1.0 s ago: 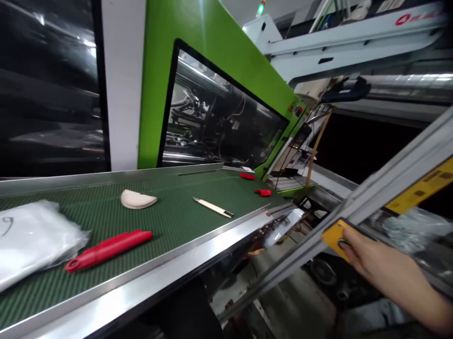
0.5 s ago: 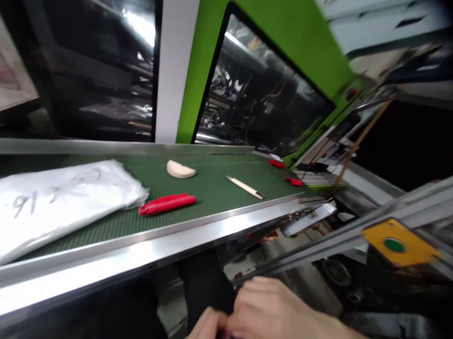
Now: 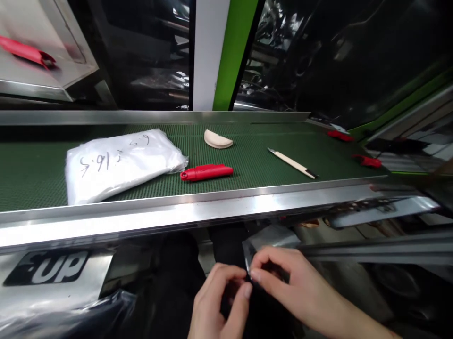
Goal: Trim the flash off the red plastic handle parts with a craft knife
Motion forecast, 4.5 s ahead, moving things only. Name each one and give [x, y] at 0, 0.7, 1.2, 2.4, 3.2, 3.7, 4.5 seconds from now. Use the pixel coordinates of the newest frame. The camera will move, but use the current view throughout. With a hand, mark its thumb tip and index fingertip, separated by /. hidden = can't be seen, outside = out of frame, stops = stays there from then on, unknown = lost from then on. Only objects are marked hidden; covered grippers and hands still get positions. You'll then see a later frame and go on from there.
red plastic handle part: [207, 172] [207, 172] [207, 172] [207, 172] [205, 172] [211, 305] [190, 298]
small clear plastic bag: [268, 247] [236, 260] [237, 266] [205, 287] [189, 284] [193, 278] [169, 295]
left hand: [246, 290]/[251, 286] [212, 268]/[214, 273] [214, 265]/[214, 268] [210, 293]/[205, 312] [156, 278]/[150, 290] [176, 273]/[170, 285] [196, 329]/[207, 327]
right hand: [252, 268]/[254, 278] [260, 250]/[257, 247] [255, 257]/[255, 251] [218, 290]/[218, 294] [222, 169]/[225, 168] [253, 325]/[238, 329] [233, 322]/[211, 329]

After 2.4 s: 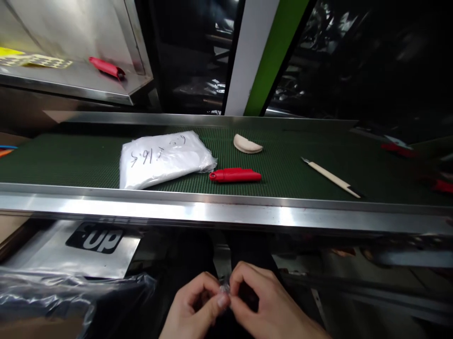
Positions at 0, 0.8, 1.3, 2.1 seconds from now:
red plastic handle part: [236, 175] [235, 173] [234, 304] [210, 292]
small clear plastic bag: [224, 286] [210, 279] [213, 273] [193, 283]
left hand: [230, 293]/[223, 311] [182, 264]/[175, 274] [199, 265]/[192, 275] [214, 324]/[225, 326]
right hand: [237, 292]/[237, 297] [252, 172]/[255, 172] outside/[262, 338] [252, 330]/[231, 329]

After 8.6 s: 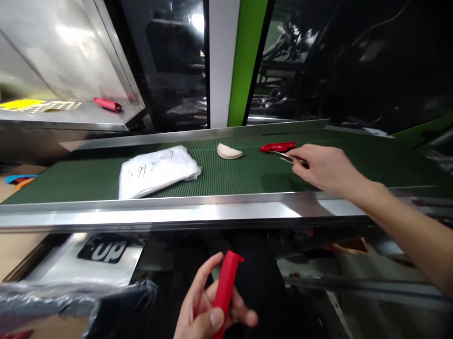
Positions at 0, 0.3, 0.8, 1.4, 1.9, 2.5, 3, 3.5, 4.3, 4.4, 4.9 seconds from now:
cream-handled craft knife: [301, 162] [251, 261] [232, 280] [233, 284] [236, 285] [240, 300] [243, 328] [246, 306] [235, 287] stops
red plastic handle part: [225, 292] [221, 307] [204, 335] outside outside [197, 338] [189, 324] [188, 335] outside stops
left hand: [222, 310]/[224, 255] [225, 313]/[219, 257] [200, 294]/[213, 294] [198, 299]/[214, 306] [200, 299]/[215, 309] [189, 284]/[206, 296] [183, 269]/[194, 282] [204, 289]/[199, 289] [222, 309]/[208, 311] [223, 311]/[209, 312] [218, 320]/[212, 310]
right hand: [296, 164]/[287, 162] [256, 268]/[236, 256] [247, 286]/[221, 267] [246, 294]/[217, 282] [250, 300]/[218, 282] [243, 319]/[214, 307] outside [260, 312]/[230, 307] [247, 300]/[219, 287] [248, 300]/[219, 287] [249, 296]/[224, 289]

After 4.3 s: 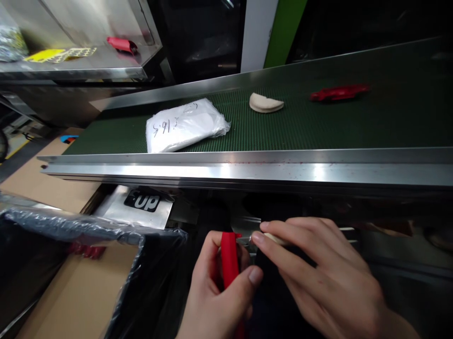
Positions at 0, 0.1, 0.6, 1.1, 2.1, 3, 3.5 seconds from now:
cream-handled craft knife: [290, 242] [291, 242] [290, 240] [288, 243] [302, 244] [300, 238] [309, 243]
red plastic handle part: [231, 281] [232, 281] [233, 281] [234, 284] [245, 296] [247, 302] [248, 291]
left hand: [263, 261]/[242, 259] [263, 262]/[243, 260] [260, 269]/[247, 258] [254, 281]/[248, 274] [241, 275]/[254, 274] [243, 275]/[254, 283] [269, 280]/[256, 278]
right hand: [288, 256]/[257, 240] [289, 256]/[258, 240] [292, 254]/[264, 242] [286, 253]/[256, 242] [293, 265]/[264, 255] [286, 244]/[275, 220] [282, 235]/[289, 248]

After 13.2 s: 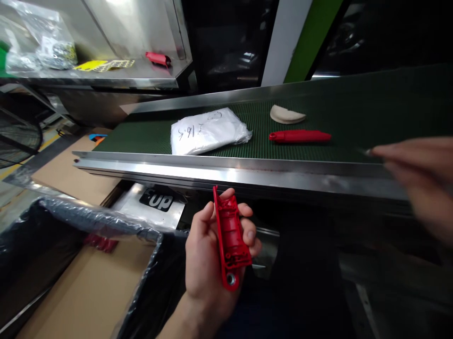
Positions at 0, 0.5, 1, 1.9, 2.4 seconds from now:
red plastic handle part: [231, 237] [234, 230] [236, 231] [192, 233] hidden
left hand: [216, 205]/[234, 193] [221, 213]/[215, 214] [209, 222]/[222, 220] [187, 216]/[187, 210] unknown

